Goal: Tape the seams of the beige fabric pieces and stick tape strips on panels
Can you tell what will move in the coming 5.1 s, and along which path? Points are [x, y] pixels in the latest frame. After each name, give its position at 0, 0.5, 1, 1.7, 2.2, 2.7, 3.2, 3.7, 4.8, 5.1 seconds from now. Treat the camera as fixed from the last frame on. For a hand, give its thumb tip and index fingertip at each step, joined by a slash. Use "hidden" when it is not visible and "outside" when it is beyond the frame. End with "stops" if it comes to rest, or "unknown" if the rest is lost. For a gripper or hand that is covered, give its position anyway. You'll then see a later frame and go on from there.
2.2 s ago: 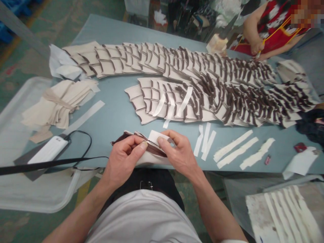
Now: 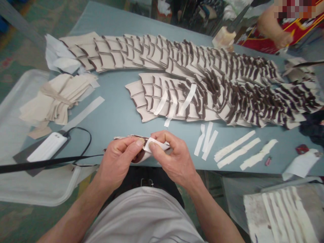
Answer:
beige fabric piece with brown lining and white strip: [143, 148] [143, 147] [145, 143] [141, 142] [137, 144] [143, 145] [154, 163] [155, 172] [155, 167] [156, 166]
left hand: [143, 140]/[138, 161] [143, 138]/[138, 157] [147, 144]/[148, 146] [144, 144]/[147, 145] [142, 147]/[149, 147] [142, 145]/[148, 147] [148, 147]/[149, 153] [146, 160]/[149, 161] [154, 156]/[152, 164] [156, 158]/[151, 161]
right hand: [152, 145]/[156, 151] [151, 142]/[153, 148] [151, 141]/[154, 148] [149, 140]/[157, 151] [152, 140]/[153, 146] [148, 136]/[147, 143] [158, 143]/[156, 128] [149, 160]/[166, 161] [160, 153]/[157, 153] [159, 151]/[156, 152]

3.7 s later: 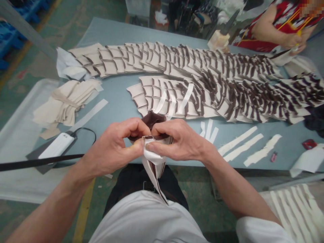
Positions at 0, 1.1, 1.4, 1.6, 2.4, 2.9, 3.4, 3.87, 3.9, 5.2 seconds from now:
beige fabric piece with brown lining and white strip: [152, 154] [153, 152] [154, 151] [153, 152] [145, 159] [143, 164] [146, 167] [147, 167] [147, 167] [145, 164]
left hand: [144, 142]/[146, 144] [152, 142]/[150, 150] [153, 143]/[150, 149] [152, 144]/[148, 152] [145, 147]/[140, 153] [145, 151]/[139, 156] [149, 154]/[141, 159] [152, 156]/[142, 159] [152, 156]/[141, 159] [151, 147]/[140, 156]
right hand: [147, 144]/[162, 146] [157, 140]/[154, 140] [156, 138]/[154, 139] [155, 140]/[155, 145] [154, 140]/[152, 145] [150, 146]/[148, 147] [155, 147]/[158, 152] [159, 147]/[157, 150] [159, 148]/[157, 150] [152, 149]/[152, 149]

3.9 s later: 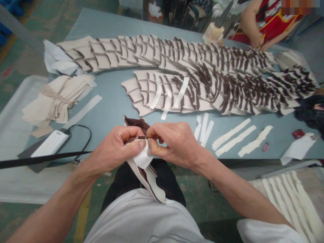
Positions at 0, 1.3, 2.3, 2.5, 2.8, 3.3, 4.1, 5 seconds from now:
beige fabric piece with brown lining and white strip: [143, 157] [141, 153] [140, 156] [141, 154] [144, 157] [145, 157] [150, 159] [143, 145]
left hand: [147, 146]/[137, 149] [145, 137]/[136, 146] [140, 143]/[134, 151] [140, 141]/[136, 150] [141, 145]/[140, 147] [139, 143]/[140, 145] [134, 152]/[144, 154] [143, 148]/[132, 157]
right hand: [154, 137]/[152, 141] [147, 139]/[147, 139] [154, 132]/[149, 137] [150, 131]/[146, 133] [148, 147]/[152, 150] [146, 148]/[154, 152] [148, 150]/[145, 152] [149, 149]/[149, 154]

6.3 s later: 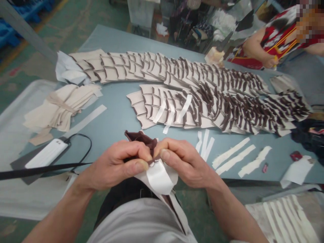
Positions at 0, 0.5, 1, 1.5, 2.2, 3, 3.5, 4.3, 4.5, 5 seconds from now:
beige fabric piece with brown lining and white strip: [156, 175] [148, 154] [148, 164] [160, 152] [168, 138] [149, 146] [148, 144] [138, 151] [137, 152] [134, 156]
left hand: [148, 165]/[139, 172] [147, 155]/[137, 168] [150, 170]/[125, 181] [142, 132]/[140, 134] [151, 132]/[153, 107] [149, 142]/[152, 146] [146, 143]/[150, 148] [145, 143]/[143, 148] [145, 143]/[143, 147] [145, 148]/[142, 153]
right hand: [156, 155]/[157, 166] [154, 152]/[151, 160] [149, 169]/[154, 153] [168, 135]/[173, 138] [178, 122]/[185, 128] [150, 151]/[163, 146] [155, 147]/[157, 143] [156, 143]/[153, 143] [157, 141]/[153, 145] [155, 147]/[153, 151]

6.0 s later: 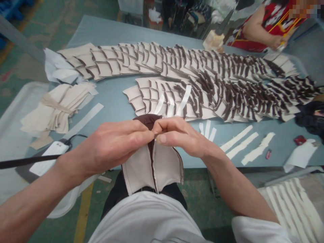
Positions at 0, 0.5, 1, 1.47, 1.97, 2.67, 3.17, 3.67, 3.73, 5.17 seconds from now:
beige fabric piece with brown lining and white strip: [151, 157] [150, 151] [143, 149] [150, 155] [149, 159] [163, 155] [154, 156] [157, 161] [157, 162] [150, 169]
left hand: [138, 141]/[158, 146] [146, 137]/[153, 136] [150, 141]/[141, 151] [151, 146]/[145, 159] [150, 138]/[143, 150] [137, 127]/[138, 141] [160, 149]/[154, 151] [158, 150]/[154, 154] [157, 149]/[154, 154] [145, 161]/[142, 167]
right hand: [155, 142]/[162, 144] [161, 140]/[161, 143] [157, 143]/[157, 148] [147, 155]/[161, 153] [148, 141]/[162, 147] [172, 142]/[180, 146] [160, 149]/[168, 149] [161, 153]/[166, 151] [160, 154]/[165, 151] [163, 154]/[158, 158]

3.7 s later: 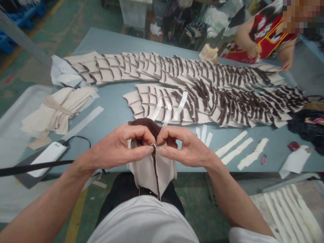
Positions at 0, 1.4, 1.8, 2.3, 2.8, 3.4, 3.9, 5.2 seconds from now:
beige fabric piece with brown lining and white strip: [152, 159] [145, 166] [148, 167] [146, 172] [153, 177] [148, 164] [147, 162] [150, 152]
left hand: [152, 147]/[149, 152] [141, 157]/[137, 163] [143, 159]/[141, 163] [138, 161]/[144, 164] [140, 168]/[149, 170] [146, 160]/[146, 164] [148, 161]/[147, 170] [150, 155]/[140, 168]
right hand: [155, 151]/[160, 150] [158, 152]/[153, 156] [154, 157]/[153, 159] [153, 163]/[150, 164] [151, 170]/[154, 169] [159, 160]/[155, 163] [163, 161]/[160, 166] [157, 154]/[156, 157]

